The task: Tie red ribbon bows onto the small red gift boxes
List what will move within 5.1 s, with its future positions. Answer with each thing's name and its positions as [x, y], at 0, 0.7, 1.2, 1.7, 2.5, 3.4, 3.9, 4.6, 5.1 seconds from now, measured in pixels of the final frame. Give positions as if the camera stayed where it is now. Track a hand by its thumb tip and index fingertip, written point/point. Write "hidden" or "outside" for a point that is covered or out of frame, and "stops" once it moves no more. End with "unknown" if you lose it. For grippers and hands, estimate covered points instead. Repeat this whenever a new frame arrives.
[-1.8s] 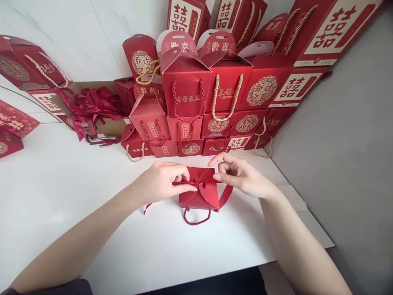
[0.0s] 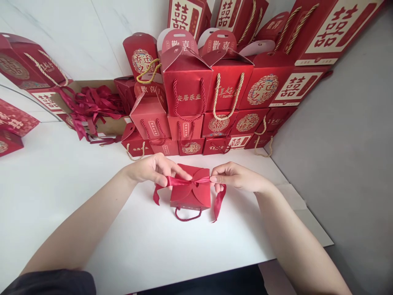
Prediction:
small red gift box with gold emblem: [191, 189] [188, 190] [186, 192] [187, 190] [186, 192] [190, 187] [190, 184] [191, 181] [192, 181]
red satin ribbon: [193, 181] [188, 176] [181, 187] [186, 181] [185, 177] [190, 175] [191, 177] [190, 173] [189, 172]
left hand: [169, 185]/[165, 190] [190, 179]/[195, 174] [192, 182]/[193, 181] [194, 178]/[182, 175] [191, 186]/[183, 175] [186, 171]/[186, 175] [187, 171]/[182, 175] [174, 172]/[174, 172] [164, 195]/[178, 197]
right hand: [211, 180]/[214, 189] [215, 179]/[211, 183] [194, 181]/[184, 175] [200, 167]/[200, 172] [195, 182]/[191, 184] [195, 175]/[190, 172] [195, 177]/[195, 178] [209, 172]/[212, 175] [203, 171]/[203, 172]

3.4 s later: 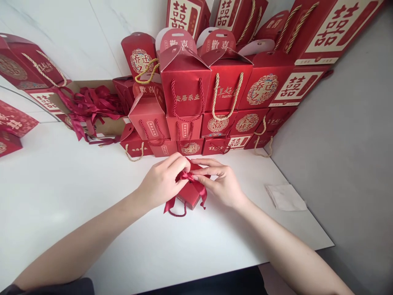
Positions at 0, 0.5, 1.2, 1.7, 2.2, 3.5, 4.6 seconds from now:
left hand: [185, 172]/[185, 176] [186, 172]/[181, 176] [173, 173]/[173, 173] [162, 196]/[177, 198] [168, 176]/[179, 180] [186, 178]/[167, 180] [183, 189]/[164, 180]
right hand: [194, 176]/[189, 173] [194, 178]/[194, 179] [208, 173]/[212, 176] [202, 171]/[202, 173] [200, 174]/[203, 176] [198, 176]/[207, 183] [206, 166]/[204, 166]

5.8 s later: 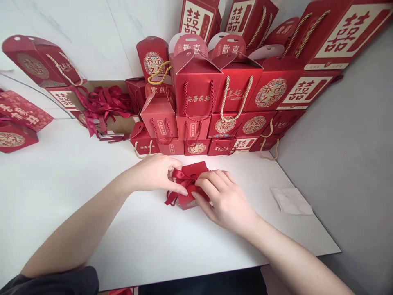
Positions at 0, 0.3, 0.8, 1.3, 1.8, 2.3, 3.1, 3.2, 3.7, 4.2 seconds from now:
red satin ribbon: [187, 179] [190, 178] [191, 180] [192, 175] [198, 177] [198, 179] [194, 179] stops
left hand: [188, 193]/[170, 179] [185, 196]/[171, 180] [188, 197]/[172, 180] [187, 192]/[172, 178] [186, 195]/[178, 180] [181, 194]/[178, 181] [185, 177]/[173, 180] [187, 173]/[172, 178] [186, 183]/[177, 179] [184, 189]/[172, 180]
right hand: [196, 192]/[198, 188] [213, 183]/[203, 182] [206, 178]/[212, 183] [217, 171]/[225, 187] [217, 161]/[215, 167] [210, 174]/[219, 183] [215, 181]/[206, 162] [216, 186]/[206, 159] [226, 167]/[216, 154] [210, 181]/[216, 188]

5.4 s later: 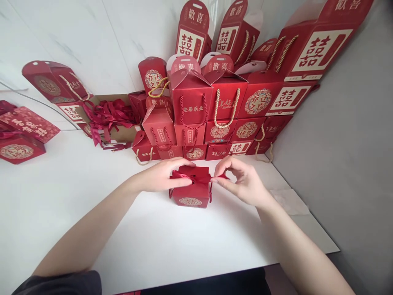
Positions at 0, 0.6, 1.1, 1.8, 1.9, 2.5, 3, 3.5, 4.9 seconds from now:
small red gift box with gold emblem: [190, 188] [190, 185] [192, 182] [189, 185] [190, 186] [121, 182] [12, 157] stops
red satin ribbon: [193, 178] [189, 177] [189, 175] [189, 177] [190, 178] [108, 174] outside stops
small red gift box with red cord handle: [191, 97] [191, 97] [191, 97] [191, 97] [191, 97] [191, 97] [191, 97] [187, 97] [189, 178]
left hand: [191, 182]/[197, 166] [181, 173]/[183, 169] [173, 181]/[175, 178] [183, 185]/[186, 160] [189, 194]/[192, 162] [119, 194]/[127, 168] [113, 141]/[106, 124] [184, 105]/[174, 70] [189, 199]/[172, 161]
right hand: [214, 180]/[218, 178] [193, 217]/[199, 207] [172, 209]/[168, 198] [207, 226]/[214, 226] [205, 225]/[212, 226] [195, 210]/[208, 216] [192, 205]/[206, 210] [180, 214]/[185, 212] [207, 177]/[199, 186]

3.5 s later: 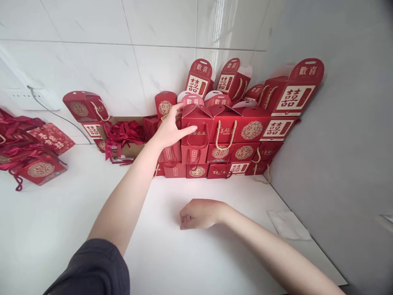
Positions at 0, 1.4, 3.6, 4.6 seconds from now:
small red gift box with red cord handle: [196, 125] [194, 194] [192, 190] [192, 190]
long red satin ribbon: hidden hidden [110, 151] [143, 181]
left hand: [193, 130]/[187, 105] [193, 216]/[180, 177] [120, 148]/[116, 144] [167, 152]/[166, 155]
right hand: [185, 230]/[189, 230] [211, 194]/[204, 202] [217, 188]/[207, 172] [212, 189]/[202, 182]

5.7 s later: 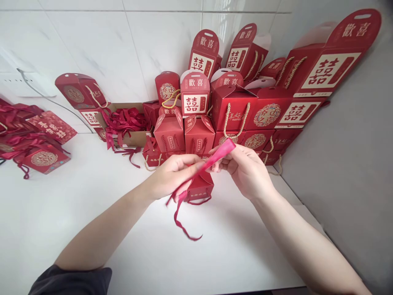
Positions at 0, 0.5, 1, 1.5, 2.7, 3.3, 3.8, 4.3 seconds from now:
small red gift box with red cord handle: [200, 186] [200, 186] [200, 186] [197, 182] [187, 189] stops
long red satin ribbon: [198, 172] [212, 164] [241, 177] [298, 197] [241, 198] [248, 196] stops
dark red ribbon piece: [129, 155] [129, 155] [129, 155] [129, 155] [129, 155] [147, 176] [133, 155] [130, 156]
left hand: [208, 165]/[212, 173] [205, 174]/[209, 191] [172, 210]/[161, 223] [202, 187]/[198, 160] [190, 180]/[194, 174] [153, 180]/[146, 181] [137, 140]/[130, 138] [139, 144]/[135, 139]
right hand: [225, 144]/[213, 157] [258, 120]/[249, 127] unknown

